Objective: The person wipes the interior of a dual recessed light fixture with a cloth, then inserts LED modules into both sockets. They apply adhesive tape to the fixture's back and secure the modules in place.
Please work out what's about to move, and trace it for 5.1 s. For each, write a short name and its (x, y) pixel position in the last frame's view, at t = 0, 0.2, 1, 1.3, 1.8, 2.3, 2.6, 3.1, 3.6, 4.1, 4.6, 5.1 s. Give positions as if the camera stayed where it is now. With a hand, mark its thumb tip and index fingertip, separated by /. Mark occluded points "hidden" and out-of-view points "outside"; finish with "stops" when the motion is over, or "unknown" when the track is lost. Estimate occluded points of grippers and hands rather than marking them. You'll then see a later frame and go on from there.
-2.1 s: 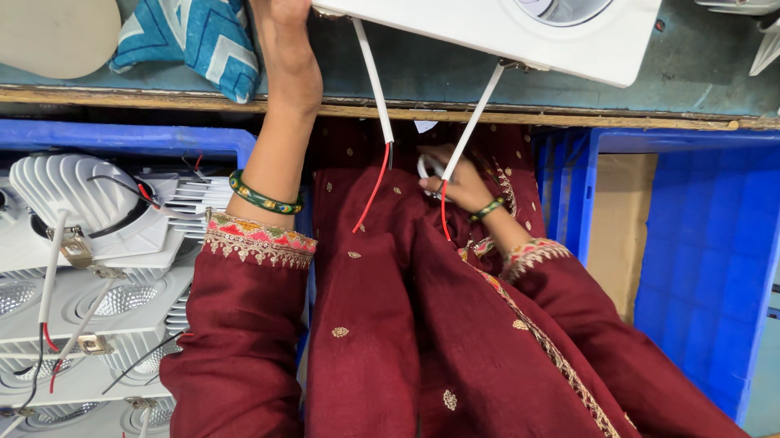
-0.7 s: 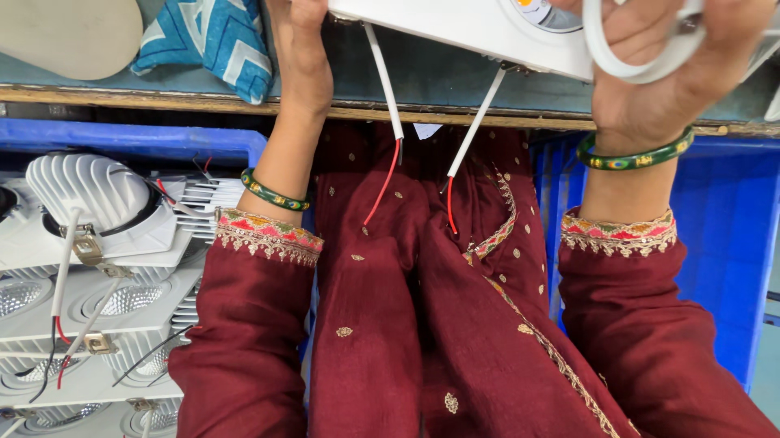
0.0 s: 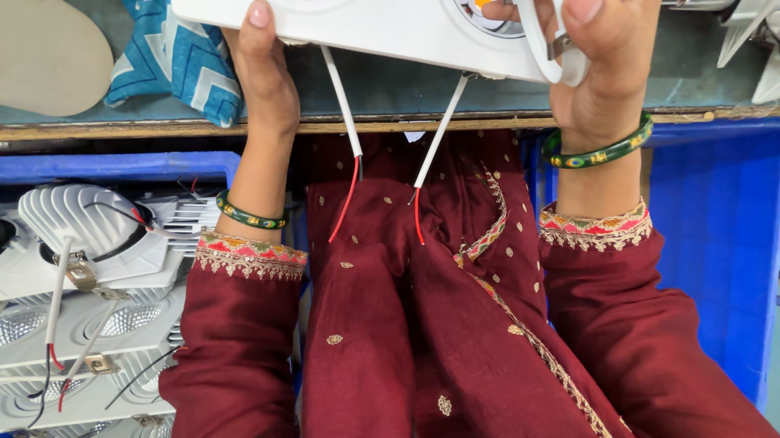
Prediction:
right hand: (582, 7)/(540, 2) (577, 19)/(530, 9) (569, 25)/(521, 13) (569, 23)/(522, 13) (569, 26)/(524, 13) (572, 23)/(526, 11) (570, 25)/(529, 3) (569, 24)/(527, 2) (570, 25)/(530, 4) (571, 26)/(524, 13) stops

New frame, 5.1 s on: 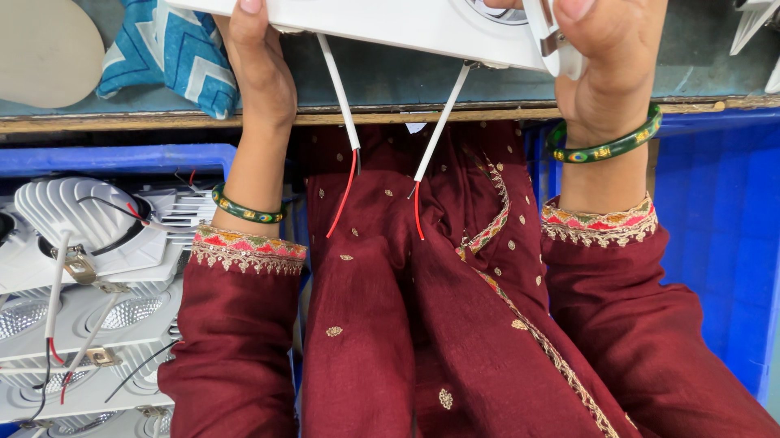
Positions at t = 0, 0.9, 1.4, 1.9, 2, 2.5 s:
white dual recessed light fixture: (388, 17) (402, 25) (430, 39) (430, 33) (431, 34) (435, 36)
white plastic ring with metal clip: (551, 33) (561, 145) (429, 183) (415, 197) (415, 195) (399, 190)
left hand: (249, 12)/outside (254, 17)/outside (257, 18)/(260, 8) stops
right hand: (569, 13)/outside (622, 202)/(510, 122) (410, 179)/(418, 180) (396, 192)/(405, 196) (395, 189)/(405, 193) (378, 183)/(386, 159)

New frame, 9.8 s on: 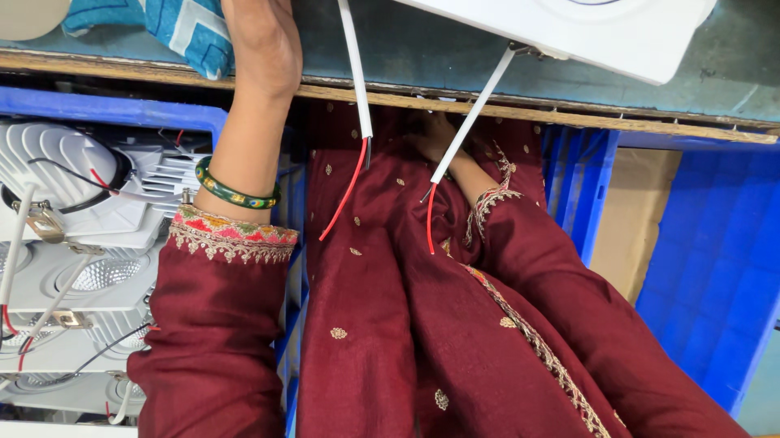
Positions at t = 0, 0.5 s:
white dual recessed light fixture: (548, 24) (568, 28)
right hand: (404, 141)/(412, 120) (397, 154)/(403, 137)

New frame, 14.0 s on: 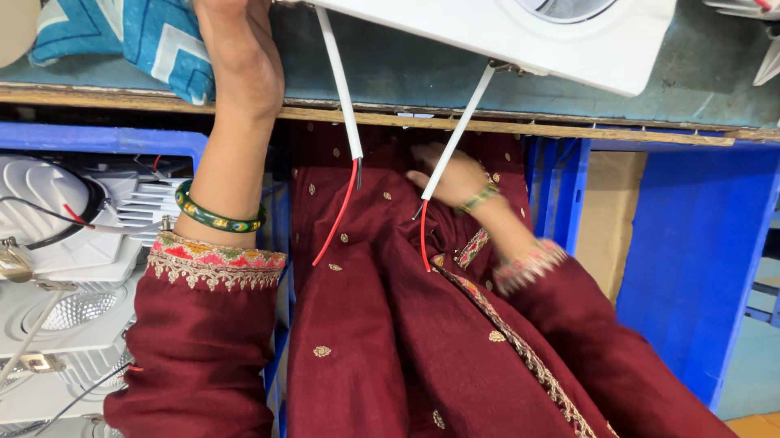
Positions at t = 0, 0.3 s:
right hand: (414, 170)/(418, 143) (614, 79)/(642, 62)

